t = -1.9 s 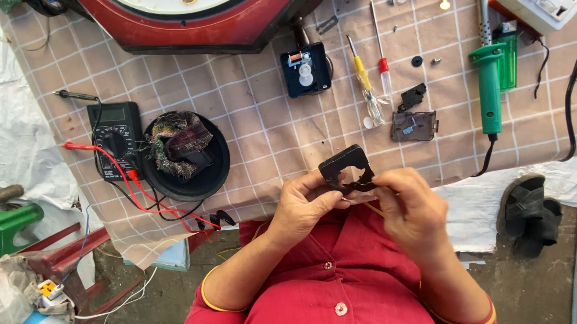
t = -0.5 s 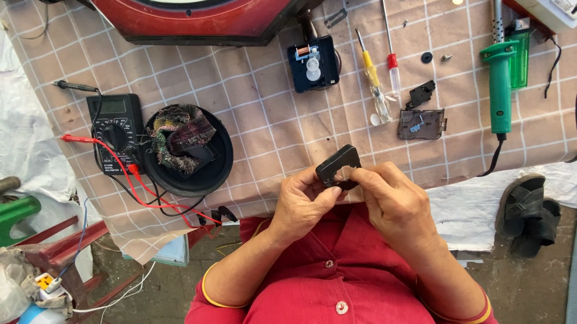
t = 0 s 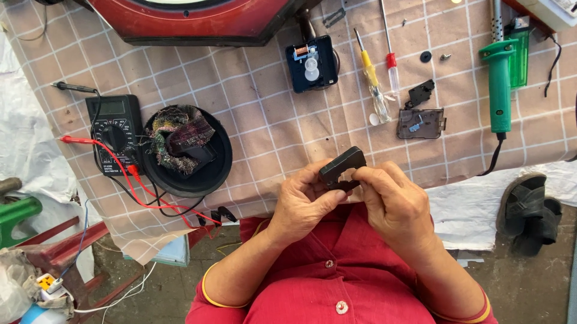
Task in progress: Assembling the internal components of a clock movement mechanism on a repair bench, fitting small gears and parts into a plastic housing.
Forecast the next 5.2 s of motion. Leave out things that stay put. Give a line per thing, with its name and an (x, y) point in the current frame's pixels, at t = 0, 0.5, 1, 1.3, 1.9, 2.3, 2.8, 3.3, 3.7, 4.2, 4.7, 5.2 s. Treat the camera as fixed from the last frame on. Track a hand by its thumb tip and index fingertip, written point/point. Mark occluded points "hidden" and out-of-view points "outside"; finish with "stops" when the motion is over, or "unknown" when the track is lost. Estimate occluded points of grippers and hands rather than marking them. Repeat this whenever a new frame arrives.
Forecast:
black square clock movement housing: (343, 168) (334, 168) (338, 174) (339, 174) (338, 170) (338, 162) (346, 149) (345, 134) (341, 124) (332, 123) stops
left hand: (347, 194)/(342, 161) (334, 188)/(330, 162) (342, 195)/(334, 166) (343, 195)/(337, 168) (334, 183)/(337, 163) (333, 172)/(337, 154) (336, 152)/(342, 135) (341, 138)/(340, 134) (334, 128)/(334, 129) (324, 127)/(311, 109) (331, 146)/(328, 127) (330, 146)/(327, 129)
right hand: (362, 179)/(354, 177) (370, 179)/(369, 157) (359, 183)/(356, 165) (362, 184)/(358, 164) (355, 173)/(351, 160) (353, 167)/(351, 153) (368, 151)/(361, 139) (372, 147)/(374, 121) (349, 139)/(348, 117) (338, 137)/(338, 123) (338, 140)/(337, 125) (440, 125)/(439, 109)

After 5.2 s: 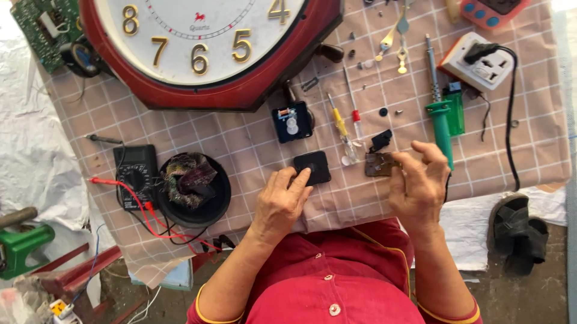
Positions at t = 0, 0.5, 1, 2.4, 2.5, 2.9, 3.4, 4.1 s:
black square clock movement housing: (312, 167) (312, 167) (313, 168) (310, 186) (319, 193) (334, 218) (328, 221) (328, 228)
small black notched plastic plate: (381, 140) (380, 141) (379, 142) (388, 156) (379, 167) (342, 213) (333, 217) (329, 226)
left hand: (310, 183)/(307, 170) (312, 182)/(307, 170) (313, 186)/(311, 168) (292, 192)/(310, 183) (298, 196)/(319, 189) (316, 213)/(338, 210) (309, 218)/(327, 212) (314, 224)/(330, 222)
right hand: (395, 166)/(392, 155) (381, 154)/(381, 136) (374, 154)/(378, 136) (383, 160)/(388, 156) (380, 179)/(386, 180) (338, 231)/(335, 225) (340, 224)/(342, 214) (327, 224)/(330, 220)

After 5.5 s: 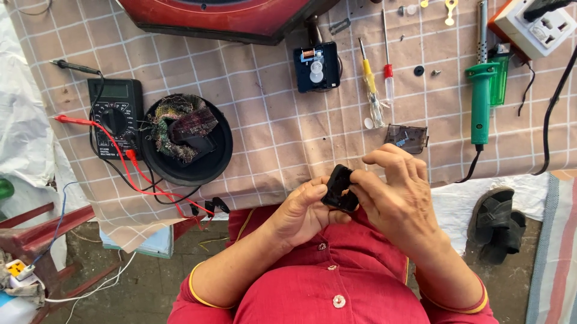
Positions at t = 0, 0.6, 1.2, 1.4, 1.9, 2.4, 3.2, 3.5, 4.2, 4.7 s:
black square clock movement housing: (340, 188) (340, 187) (336, 151) (330, 153) (329, 151) (334, 141) (332, 145) (334, 145) (329, 149) (337, 157)
small black notched plastic plate: (343, 186) (345, 188) (394, 126) (411, 97) (413, 87) (374, 140) (351, 149) (368, 142) (336, 151) (345, 158)
left hand: (324, 187)/(339, 185) (323, 181)/(339, 185) (316, 150)/(333, 149) (307, 153)/(328, 147) (303, 150)/(329, 150) (313, 147)/(333, 137) (315, 158)/(327, 143) (318, 158)/(328, 142) (310, 161)/(326, 142) (316, 166)/(332, 153)
right hand: (351, 183)/(355, 179) (355, 179)/(352, 178) (412, 119)/(409, 120) (427, 95)/(426, 94) (423, 95)/(425, 96) (373, 158)/(380, 154) (359, 160)/(366, 134) (369, 148)/(373, 130) (349, 167)/(349, 145) (353, 163)/(343, 145)

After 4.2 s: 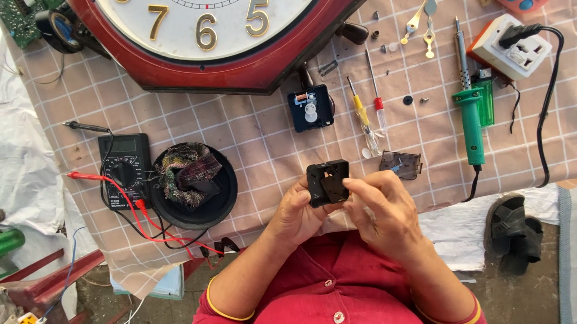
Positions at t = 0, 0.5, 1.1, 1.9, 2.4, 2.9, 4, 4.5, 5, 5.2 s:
black square clock movement housing: (327, 183) (336, 189) (337, 190) (335, 188) (337, 185) (336, 186) (342, 185) (335, 180) (338, 174) (334, 172)
small black notched plastic plate: (334, 187) (343, 194) (343, 195) (339, 193) (338, 189) (345, 191) (350, 188) (415, 138) (410, 131) (410, 131)
left hand: (310, 196)/(324, 176) (317, 200)/(331, 185) (316, 200)/(334, 186) (312, 196)/(330, 184) (319, 197)/(328, 185) (319, 199)/(325, 185) (332, 203)/(332, 185) (316, 188)/(330, 174) (317, 182)/(337, 168) (313, 180)/(333, 166)
right hand: (348, 201)/(346, 180) (352, 197)/(340, 181) (355, 194)/(339, 178) (351, 186)/(337, 181) (356, 198)/(359, 193) (341, 199)/(353, 187) (345, 193)/(357, 180) (409, 147)/(429, 133) (432, 283)/(420, 283) (413, 146)/(399, 146)

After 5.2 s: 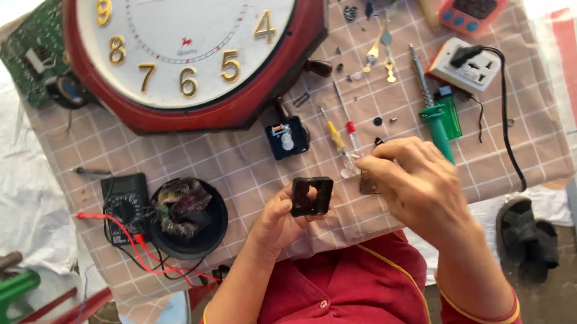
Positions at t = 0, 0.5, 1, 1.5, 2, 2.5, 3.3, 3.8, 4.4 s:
small white plastic gear: (346, 173) hidden hidden hidden (371, 215) hidden hidden (320, 207) hidden
left hand: (291, 205)/(310, 190) (292, 206)/(308, 188) (296, 205)/(310, 191) (294, 205)/(311, 192) (292, 209)/(307, 194) (296, 210)/(309, 195) (303, 216)/(311, 198) (302, 215)/(312, 196) (304, 210)/(311, 195)
right hand: (372, 169)/(358, 169) (342, 170)/(339, 171) (332, 210)/(329, 210) (311, 203)/(311, 203) (368, 215)/(364, 217) (339, 214)/(338, 214) (321, 210)/(322, 214) (321, 203)/(318, 201) (314, 209)/(308, 205)

